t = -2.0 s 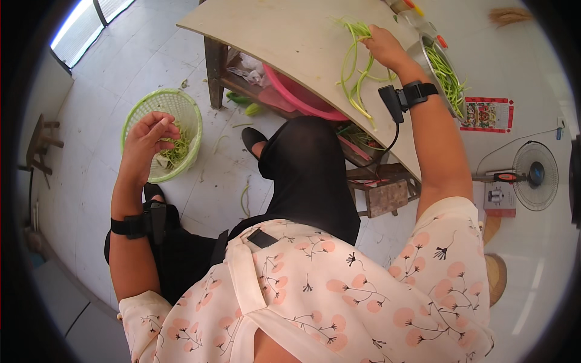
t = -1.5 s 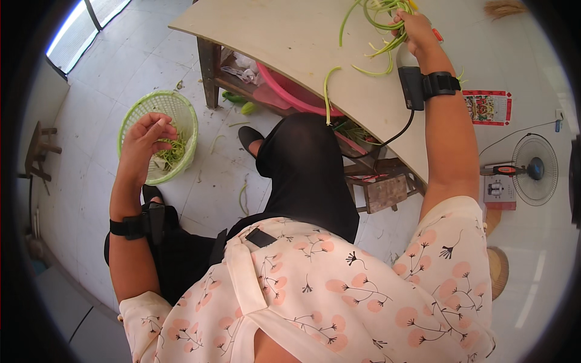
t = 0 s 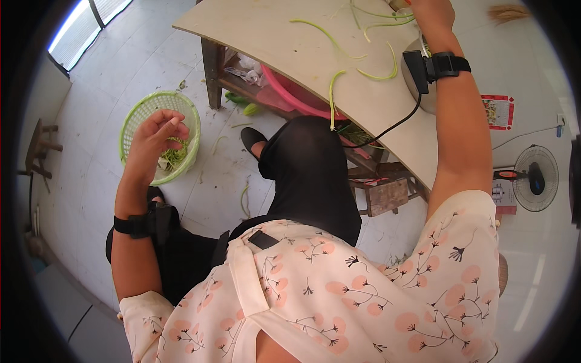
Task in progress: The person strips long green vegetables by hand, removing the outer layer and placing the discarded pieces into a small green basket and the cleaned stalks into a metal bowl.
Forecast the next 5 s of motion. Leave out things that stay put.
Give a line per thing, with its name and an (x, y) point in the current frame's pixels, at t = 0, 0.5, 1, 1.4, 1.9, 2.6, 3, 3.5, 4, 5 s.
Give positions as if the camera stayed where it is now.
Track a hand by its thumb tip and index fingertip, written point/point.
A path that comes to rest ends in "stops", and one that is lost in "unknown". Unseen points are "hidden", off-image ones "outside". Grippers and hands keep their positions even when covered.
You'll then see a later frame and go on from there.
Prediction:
bunch of long green stalks: (389, 15) (387, 15) (353, 23) (323, 35) (339, 14) (402, 8) (357, 7) (331, 31) (315, 29) (321, 36)
long arched green stalk: hidden hidden (261, 30) (234, 51) (265, 50) (195, 43) (112, 91) (138, 73) (139, 70) (134, 77)
hooked pale green stalk: (331, 95) (331, 95) (331, 95) (331, 95) (331, 95) (331, 95) (331, 95) (322, 113) (316, 112) hidden
left hand: (178, 113)/(183, 114) (195, 101)/(202, 95) (220, 115)/(221, 65) (228, 107)/(250, 68) (228, 86)/(255, 81) (148, 82)/(175, 77) (162, 80)/(169, 77) (170, 82)/(186, 73) (183, 85)/(196, 81) unknown
right hand: outside outside outside outside (357, 4)/(361, 1) (419, 10)/(424, 7) (381, 4)/(383, 1) (327, 19)/(331, 16) (312, 26)/(323, 23) (323, 35)/(325, 31)

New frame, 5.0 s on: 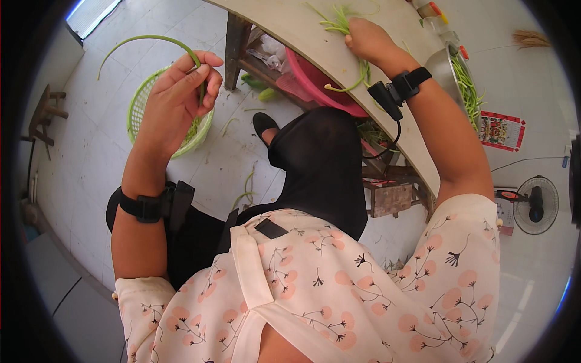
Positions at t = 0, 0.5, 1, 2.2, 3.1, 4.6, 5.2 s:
bunch of long green stalks: (349, 32) (395, 41) (422, 37) (187, 76) (189, 91) (192, 87) (129, 95)
long arched green stalk: (156, 45) (153, 49) (166, 56) hidden hidden hidden hidden
short curved green stalk: (411, 90) (411, 90) (411, 90) (411, 90) (407, 85) (234, 94) (155, 103)
right hand: (351, 31)/(353, 28) (408, 9)/(406, 5) outside (177, 112)/(176, 84) (404, 64)/(415, 68) (232, 95)/(236, 88) (164, 112)/(165, 112)

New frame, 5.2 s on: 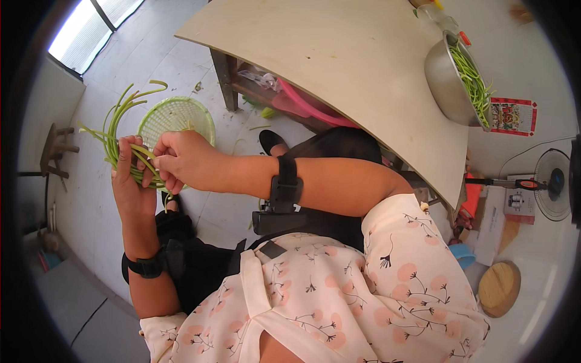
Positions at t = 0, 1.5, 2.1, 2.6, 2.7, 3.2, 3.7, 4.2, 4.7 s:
bunch of long green stalks: (125, 145) (128, 149) (86, 181) (73, 196) (72, 195) (105, 180) (136, 165) (140, 157) (133, 149)
left hand: (124, 134)/(137, 132) (142, 141)/(145, 145) (80, 172)/(94, 177) (72, 187)/(84, 191) (73, 188)/(85, 193) (117, 173)/(121, 178) (153, 163)/(150, 165) (156, 160)/(156, 163) (152, 144)/(152, 146)
right hand: (160, 159)/(161, 158) (156, 146)/(155, 144) (185, 219)/(181, 215) (180, 229)/(179, 225) (180, 232)/(178, 228) (153, 193)/(151, 187) (159, 151)/(159, 147) (164, 151)/(167, 146) (156, 130)/(154, 135)

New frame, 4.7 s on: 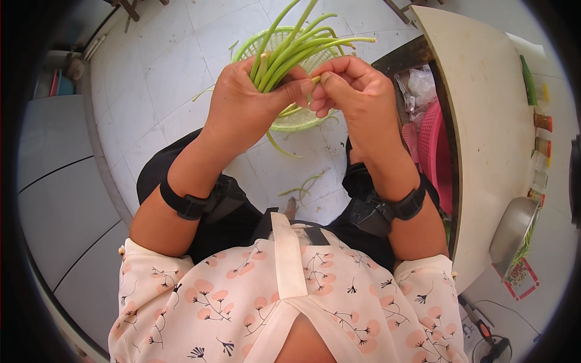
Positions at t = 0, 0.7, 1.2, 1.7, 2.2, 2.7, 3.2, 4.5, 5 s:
bunch of long green stalks: (277, 60) (228, 43) (235, 49) (260, 57) (298, 130) (305, 183) (249, 48) (257, 41) (253, 41)
left hand: (309, 80)/(303, 80) (254, 24)/(260, 32) (258, 33)/(264, 30) (293, 69)/(299, 65) (292, 230)/(312, 189) (240, 311)/(292, 261) (278, 47)/(281, 77) (284, 46)/(290, 56) (279, 44)/(283, 54)
right hand: (326, 71)/(319, 72) (363, 65)/(356, 59) (352, 48)/(348, 29) (340, 48)/(331, 40) (351, 42)/(342, 36) (361, 43)/(351, 30) (347, 40)/(331, 36) (354, 49)/(350, 42) (353, 50)/(348, 46)

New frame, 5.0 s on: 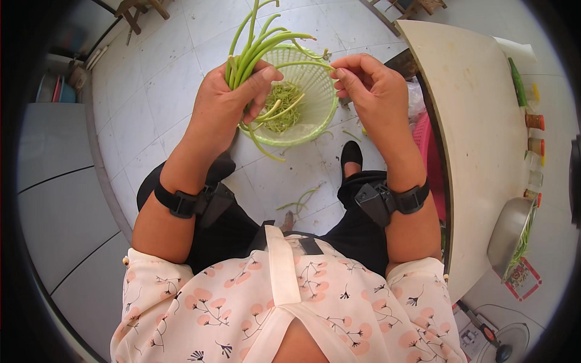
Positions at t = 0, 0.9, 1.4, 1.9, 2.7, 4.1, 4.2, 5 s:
bunch of long green stalks: (250, 62) (262, 67) (254, 66) (266, 75) (266, 77) (264, 70) stops
left hand: (274, 65)/(278, 73) (289, 74)/(291, 82) (280, 70)/(291, 75) (288, 88)/(287, 89) (274, 85)/(272, 77) (286, 70)/(284, 75) (285, 70)/(283, 76) (291, 77)/(291, 89)
right hand: (344, 68)/(338, 64) (364, 53)/(354, 53) (344, 69)/(339, 67) (328, 94)/(326, 94) (304, 106)/(302, 108) (320, 71)/(320, 68) (320, 72)/(321, 69) (324, 73)/(311, 74)

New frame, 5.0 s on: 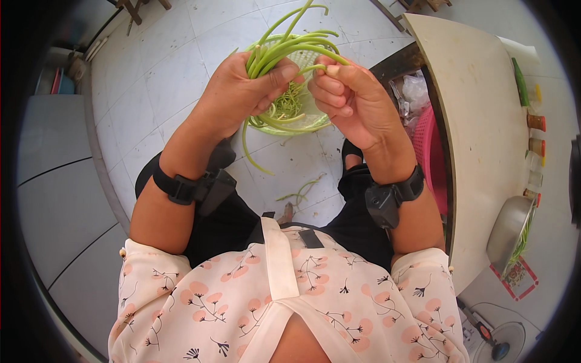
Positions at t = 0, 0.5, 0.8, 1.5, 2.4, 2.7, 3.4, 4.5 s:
bunch of long green stalks: (271, 54) (260, 52) (272, 55) (260, 45) (269, 58) (275, 60) (251, 39) (203, 45)
left hand: (298, 62)/(297, 75) (286, 54)/(288, 64) (298, 60)/(298, 68) (289, 47)/(289, 57) (281, 67)/(281, 77) (293, 74)/(293, 83) (276, 37)/(280, 40) (216, 22)/(226, 22)
right hand: (332, 59)/(318, 60) (321, 68)/(308, 68) (325, 69)/(313, 71) (321, 59)/(308, 55) (315, 64)/(320, 62) (347, 44)/(337, 43) (294, 75)/(293, 73) (391, 35)/(380, 32)

